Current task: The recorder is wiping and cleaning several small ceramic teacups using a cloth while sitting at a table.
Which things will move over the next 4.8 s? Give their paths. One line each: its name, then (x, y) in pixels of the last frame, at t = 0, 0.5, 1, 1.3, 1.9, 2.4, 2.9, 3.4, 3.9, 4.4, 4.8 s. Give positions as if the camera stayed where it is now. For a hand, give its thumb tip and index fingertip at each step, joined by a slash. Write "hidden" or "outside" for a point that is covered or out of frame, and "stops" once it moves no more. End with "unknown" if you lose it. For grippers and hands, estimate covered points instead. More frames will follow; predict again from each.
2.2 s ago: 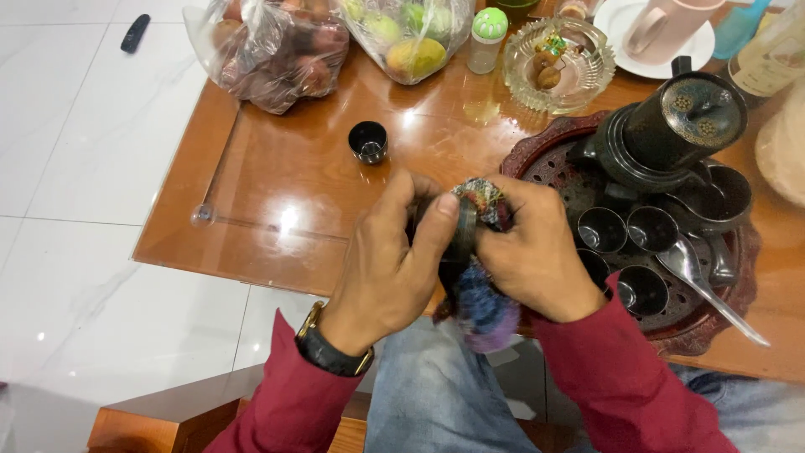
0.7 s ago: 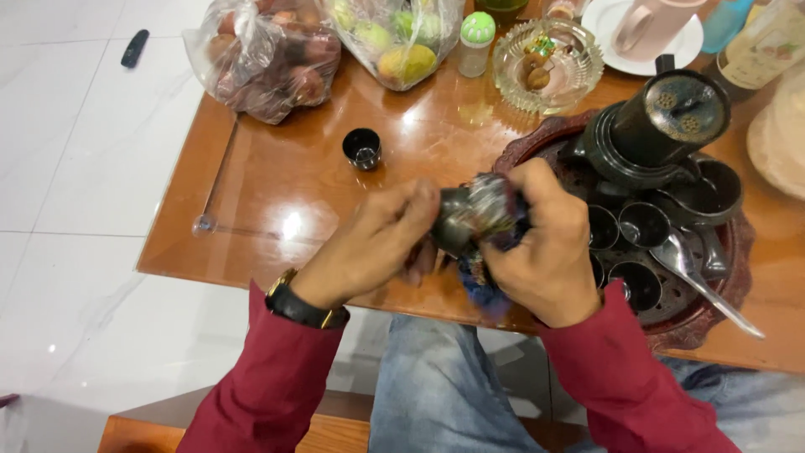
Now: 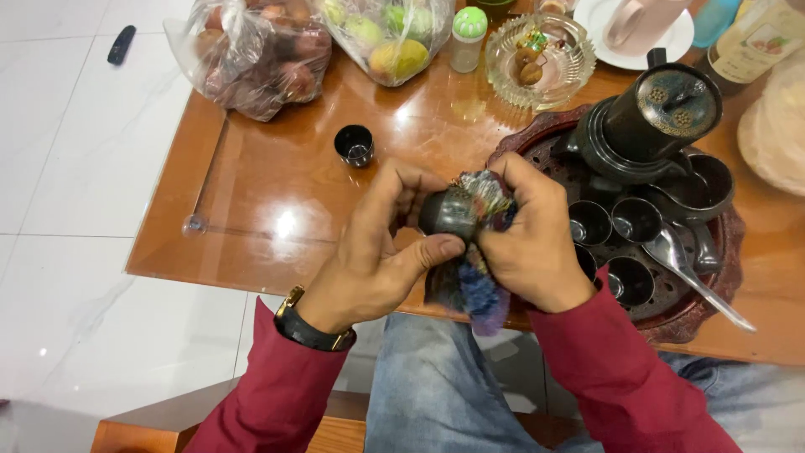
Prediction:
multicolored knitted cloth: (482, 252) (494, 266) (490, 266) (460, 230) (469, 239) (471, 239) (476, 226) (490, 218) (488, 201) (453, 217) (473, 218)
small dark ceramic teacup: (449, 215) (457, 224) (455, 213) (423, 203) (435, 230) (444, 232) (450, 219) (461, 206) (452, 189) (446, 204) (441, 215)
left hand: (457, 235)/(435, 199) (467, 255)/(443, 191) (469, 259)/(464, 181) (425, 204)/(427, 200) (423, 249)/(431, 190) (428, 203)/(459, 198) (426, 184)/(464, 227) (439, 180)/(474, 217) (443, 175)/(466, 212) (407, 194)/(438, 208) (409, 191)/(447, 219)
right hand: (469, 220)/(486, 196) (485, 229)/(487, 199) (472, 229)/(467, 200) (445, 227)/(456, 176) (445, 213)/(453, 190) (455, 204)/(457, 179) (463, 201)/(468, 173) (495, 168)/(491, 175) (453, 188)/(472, 160) (417, 201)/(437, 162) (468, 184)/(464, 168)

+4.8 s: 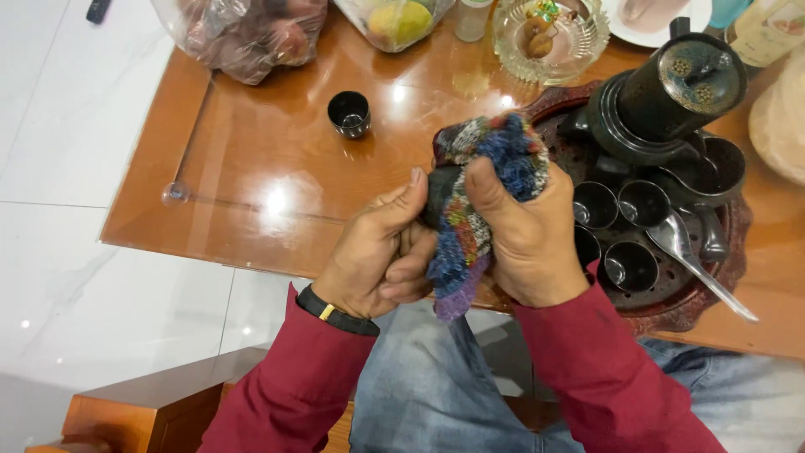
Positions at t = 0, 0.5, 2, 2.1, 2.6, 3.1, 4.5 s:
multicolored knitted cloth: (478, 201) (476, 193) (510, 194) (495, 188) (507, 198) (513, 194) (470, 194)
small dark ceramic teacup: (443, 198) (439, 190) (470, 189) (455, 190) (476, 211) (474, 221) hidden
left hand: (409, 170)/(449, 201) (405, 160)/(449, 196) (463, 210)/(471, 238) (446, 194)/(464, 226) (449, 198)/(481, 237) (463, 234)/(483, 235) (462, 208)/(471, 202)
right hand: (474, 163)/(470, 147) (482, 164)/(474, 176) (524, 140)/(508, 147) (490, 162)/(491, 171) (546, 143)/(506, 168) (507, 142)/(505, 160) (451, 186)/(481, 144)

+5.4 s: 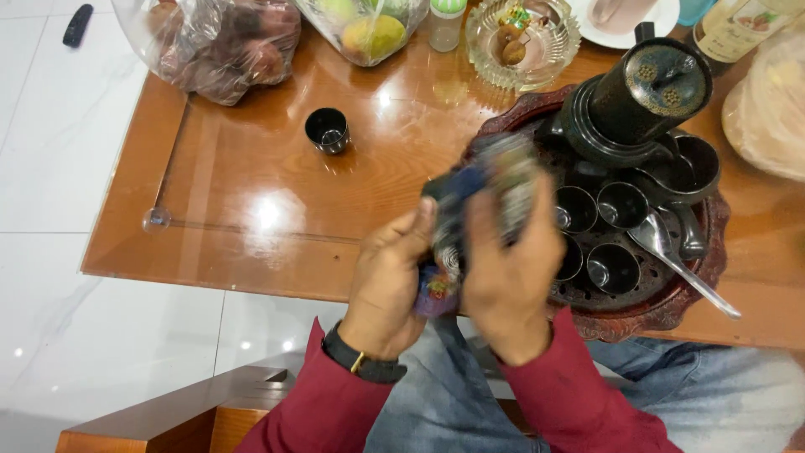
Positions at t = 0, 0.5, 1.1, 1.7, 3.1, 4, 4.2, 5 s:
multicolored knitted cloth: (472, 214) (476, 218) (488, 213) (522, 217) (482, 228) (427, 227) (433, 222) (421, 216)
small dark ceramic teacup: (440, 201) (443, 198) (453, 202) (484, 211) (436, 192) (410, 200) (394, 193) (340, 167)
left hand: (429, 208)/(464, 208) (420, 200)/(462, 198) (435, 209)/(467, 216) (490, 237)/(475, 247) (450, 210)/(387, 131) (396, 168)/(426, 177) (406, 199)/(421, 211) (363, 159)/(338, 147)
right hand: (501, 176)/(510, 143) (482, 189)/(481, 155) (494, 194)/(484, 169) (517, 161)/(508, 153) (501, 178)/(476, 184) (422, 231)/(445, 164) (443, 217)/(445, 150) (417, 188)/(434, 179)

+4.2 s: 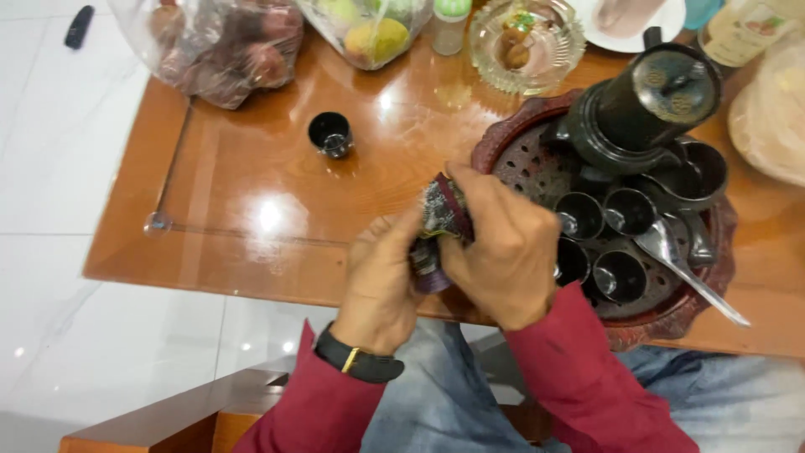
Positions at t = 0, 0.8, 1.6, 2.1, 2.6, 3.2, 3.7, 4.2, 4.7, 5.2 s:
multicolored knitted cloth: (439, 226) (426, 219) (410, 202) (719, 128) (772, 184) (557, 229) (621, 241) (611, 232) (594, 236) (612, 233)
small dark ceramic teacup: (400, 196) (346, 169) (288, 157) (298, 158) stops
small dark ceramic teacup: (569, 263) (569, 263) (569, 263) (569, 263) (546, 263) (515, 217) (538, 169) (567, 200) (579, 190) (598, 186)
left hand: (411, 201)/(426, 214) (367, 161)/(342, 148) (316, 176)/(279, 135) (550, 285)/(526, 198) (551, 291)/(541, 233) (516, 232)/(525, 171) (544, 201)/(548, 128) (595, 245)/(577, 146) (538, 236)/(497, 193) (492, 220)/(439, 232)
right hand: (449, 221)/(452, 153) (422, 191)/(440, 182) (401, 168)/(439, 121) outside outside (568, 234)/(583, 194) (642, 213)/(646, 187) (626, 175)/(593, 160) (602, 189)/(611, 145) (625, 188)/(642, 134)

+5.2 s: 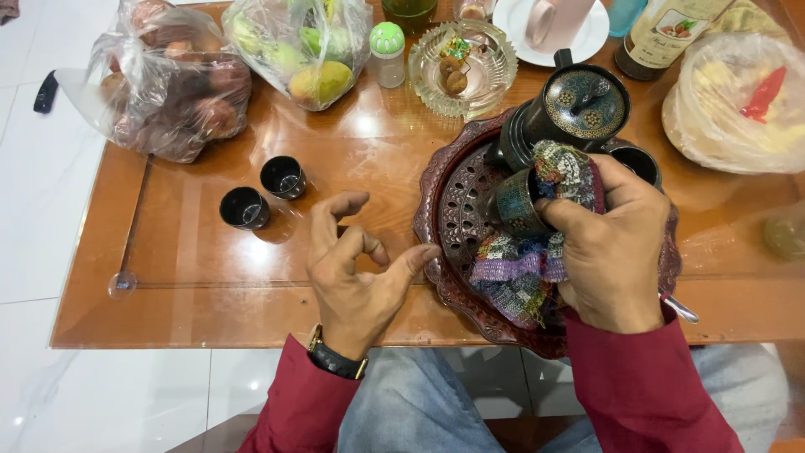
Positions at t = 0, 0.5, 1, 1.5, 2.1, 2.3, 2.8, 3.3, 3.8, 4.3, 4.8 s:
multicolored knitted cloth: (535, 245) (534, 246) (455, 237) (413, 297) (430, 283) (449, 306) (444, 276) (445, 308) (443, 292) (451, 264) (444, 280)
small dark ceramic teacup: (516, 204) (516, 207) (420, 222) (401, 256) (395, 231) (412, 259) (415, 234) (417, 250) (412, 260) (411, 270) (406, 279)
left hand: (427, 246)/(377, 264) (361, 208)/(373, 219) (449, 267)/(426, 176) (365, 208)/(425, 229) (391, 225)/(400, 209) (427, 251)/(427, 239) (413, 220)/(405, 205) (407, 242)/(410, 210) (379, 253)/(393, 220) (397, 251)/(423, 250) (396, 247)/(399, 264)
right hand: (540, 203)/(545, 154) (539, 204)/(545, 163) (440, 209)/(442, 183) (416, 280)/(403, 258) (429, 247)/(449, 206) (440, 263)/(440, 240) (431, 229)/(443, 213) (433, 245)/(445, 229) (434, 246)/(441, 225) (434, 256)/(437, 231) (425, 267)/(432, 215)

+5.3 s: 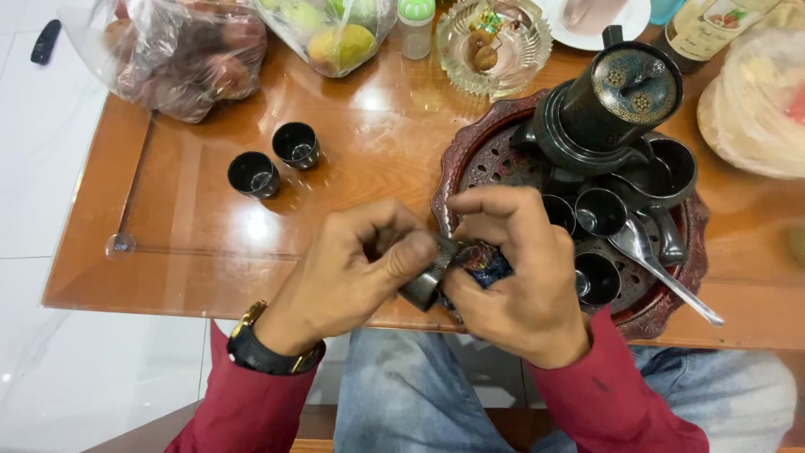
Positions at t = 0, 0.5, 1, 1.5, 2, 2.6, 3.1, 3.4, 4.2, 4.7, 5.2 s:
multicolored knitted cloth: (481, 264) (490, 274) (490, 263) (498, 254) (465, 250) (446, 270) (444, 287) (448, 281) (449, 261) (454, 263) (477, 283)
small dark ceramic teacup: (424, 269) (426, 275) (435, 257) (417, 222) (443, 227) (428, 236) (421, 238) (426, 239) (424, 230) (433, 228) (452, 221)
left hand: (437, 260)/(433, 233) (445, 300)/(440, 253) (450, 300)/(454, 242) (432, 237)/(407, 161) (420, 205)/(459, 215) (394, 213)/(434, 199) (386, 218)/(430, 207) (394, 218)/(430, 208) (416, 215)/(427, 210) (400, 199)/(422, 215) (440, 216)/(444, 202)
right hand: (458, 264)/(469, 198) (462, 277)/(475, 205) (475, 256)/(480, 183) (521, 200)/(527, 190) (489, 182)/(489, 166) (456, 206)/(459, 208) (442, 240)/(451, 230) (457, 231)/(464, 225) (441, 210)/(446, 194) (462, 265)/(480, 191) (506, 209)/(472, 202)

